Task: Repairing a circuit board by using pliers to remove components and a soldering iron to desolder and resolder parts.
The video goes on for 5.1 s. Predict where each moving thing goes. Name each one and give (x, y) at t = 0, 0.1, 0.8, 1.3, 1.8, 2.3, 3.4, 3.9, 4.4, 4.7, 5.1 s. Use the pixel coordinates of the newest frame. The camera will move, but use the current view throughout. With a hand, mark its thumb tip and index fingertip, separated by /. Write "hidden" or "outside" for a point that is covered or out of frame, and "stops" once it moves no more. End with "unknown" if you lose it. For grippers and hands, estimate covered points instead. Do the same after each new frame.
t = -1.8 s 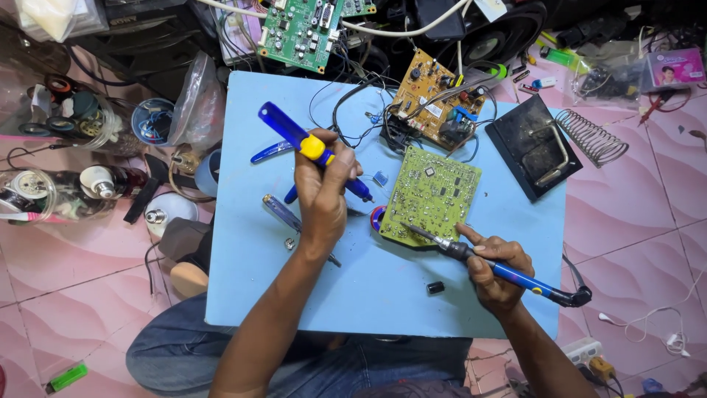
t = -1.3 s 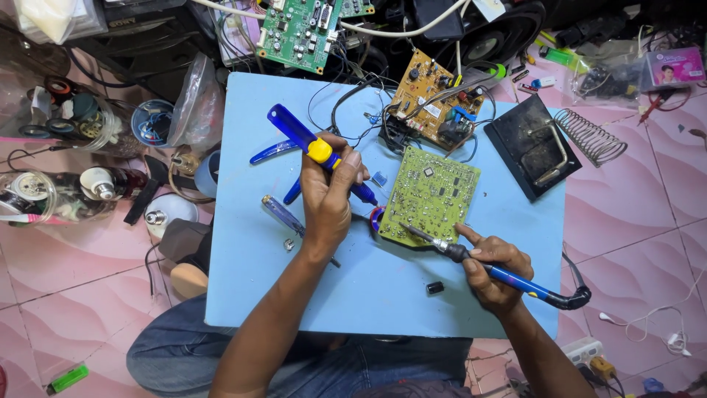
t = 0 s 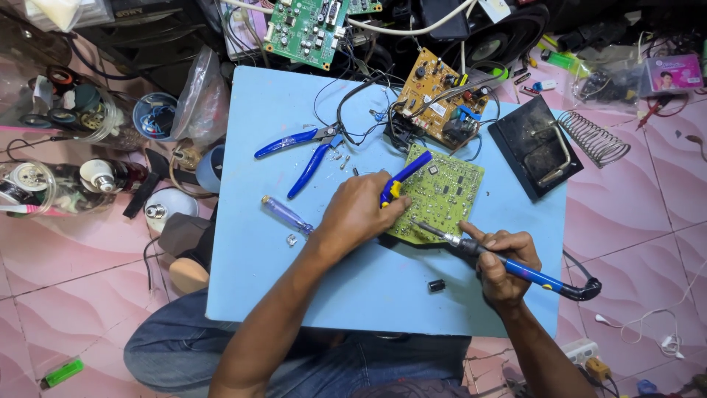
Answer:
blue and yellow desoldering pump: (389, 192) (387, 190) (387, 182) (386, 182) (388, 182) (387, 182) (368, 171) (289, 143) (307, 155) (312, 157) (370, 188)
blue soldering iron: (503, 263) (503, 263) (520, 252) (510, 249) (510, 246) (506, 249) (477, 278) (478, 270) (482, 265) (485, 263) (487, 263)
left hand: (402, 198)/(389, 200) (401, 195)/(389, 200) (409, 194)/(399, 191) (409, 194)/(400, 191) (410, 196)/(402, 191) (409, 194)/(401, 189) (382, 182)/(374, 176) (304, 149)/(290, 141) (321, 166)/(307, 151) (325, 172)/(311, 152) (372, 198)/(376, 174)
right hand: (489, 252)/(494, 249) (490, 252)/(495, 249) (519, 246)/(519, 243) (507, 243)/(507, 240) (508, 239)/(506, 238) (501, 244)/(503, 241) (452, 268)/(456, 264) (457, 263)/(460, 258) (459, 258)/(463, 252) (464, 256)/(467, 250) (466, 261)/(474, 251)

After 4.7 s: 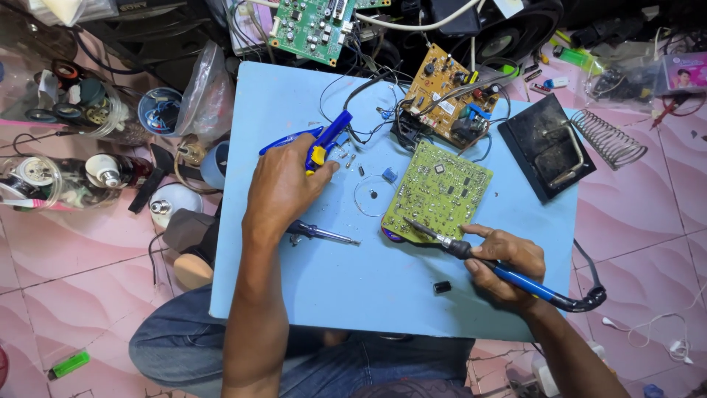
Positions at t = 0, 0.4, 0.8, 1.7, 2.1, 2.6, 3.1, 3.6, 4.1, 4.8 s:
blue and yellow desoldering pump: (316, 155) (375, 187) (376, 186) (366, 178) (357, 177) (361, 185) (368, 188) (373, 190) (378, 191) (360, 170)
left hand: (330, 170)/(316, 150) (376, 198)/(381, 173) (375, 193)/(379, 175) (368, 190)/(369, 173) (364, 184)/(363, 170) (376, 196)/(374, 181) (374, 197)/(378, 187) (384, 198)/(390, 191) (384, 200)/(390, 192) (369, 170)/(366, 160)
right hand: (468, 259)/(472, 253) (471, 264)/(479, 254) (470, 263)/(491, 259) stops

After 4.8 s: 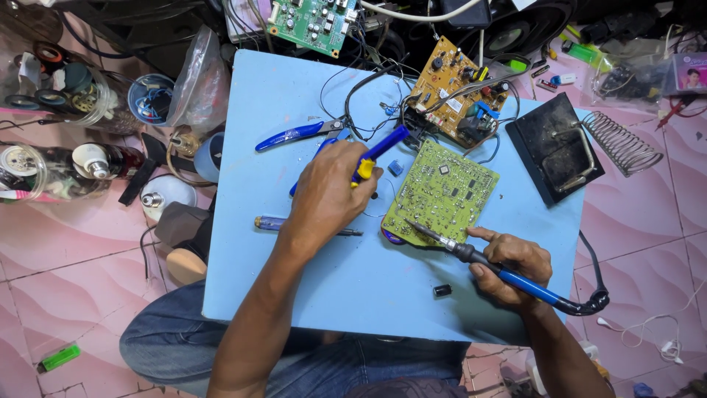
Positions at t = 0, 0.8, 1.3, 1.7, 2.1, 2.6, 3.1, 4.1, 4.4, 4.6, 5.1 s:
blue and yellow desoldering pump: (362, 169) (334, 141) (344, 149) (342, 147) (342, 156) (328, 166) (333, 184) (336, 197) (339, 200) (336, 195) (304, 188)
left hand: (372, 170)/(369, 159) (360, 141)/(353, 121) (369, 146)/(363, 140) (368, 144)/(362, 138) (367, 150)/(357, 140) (344, 149)/(339, 148) (352, 173)/(348, 169) (356, 185)/(351, 179) (361, 187)/(353, 186) (356, 183)/(349, 182) (275, 181)/(307, 175)

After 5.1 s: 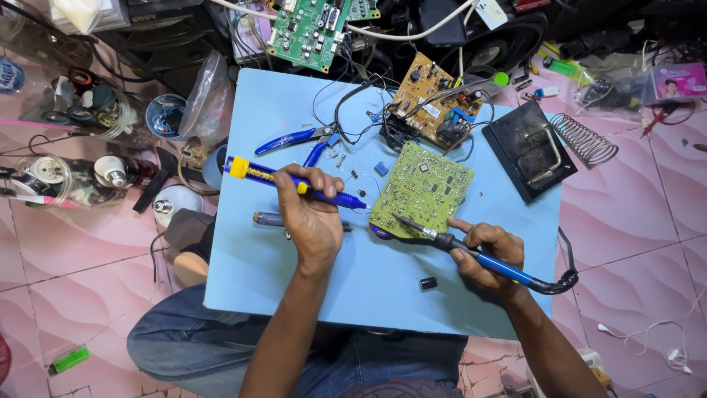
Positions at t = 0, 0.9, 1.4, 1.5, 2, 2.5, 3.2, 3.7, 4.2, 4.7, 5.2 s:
blue and yellow desoldering pump: (296, 185) (285, 195) (306, 184) (307, 184) (308, 184) (318, 184) (333, 182) (316, 173) (299, 189) (302, 187) (296, 177)
blue soldering iron: (476, 255) (473, 257) (472, 256) (473, 256) (473, 257) (470, 257) (471, 256) (476, 253) (477, 251) (476, 251) (490, 248)
left hand: (270, 178)/(300, 174) (271, 187)/(293, 190) (318, 177)/(317, 169) (321, 175)/(320, 168) (321, 174)/(318, 169) (334, 175)/(330, 171) (355, 176)/(349, 173) (326, 164)/(326, 162) (238, 194)/(308, 191) (281, 182)/(309, 179) (314, 168)/(289, 153)
right hand: (455, 248)/(472, 248) (451, 250)/(467, 250) (452, 251)/(465, 250) (452, 251)/(466, 250) (451, 253)/(464, 251) (449, 253)/(463, 250) (451, 252)/(465, 249) (457, 246)/(473, 245) (455, 244)/(473, 244) (453, 242)/(470, 243) (473, 241)/(492, 240)

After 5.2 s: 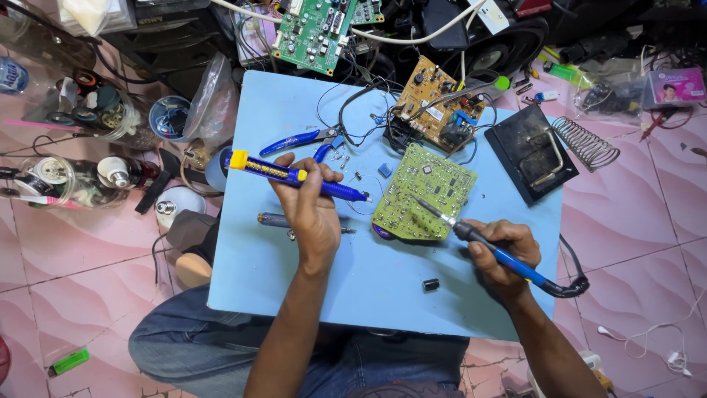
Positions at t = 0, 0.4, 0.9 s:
blue and yellow desoldering pump: (298, 178) (305, 154) (330, 158)
blue soldering iron: (492, 249) (588, 253) (650, 228)
left hand: (316, 169)/(291, 154) (338, 165)/(307, 142) (343, 175)/(315, 141)
right hand: (475, 242)/(493, 242) (589, 239)/(596, 241) (651, 203)/(655, 217)

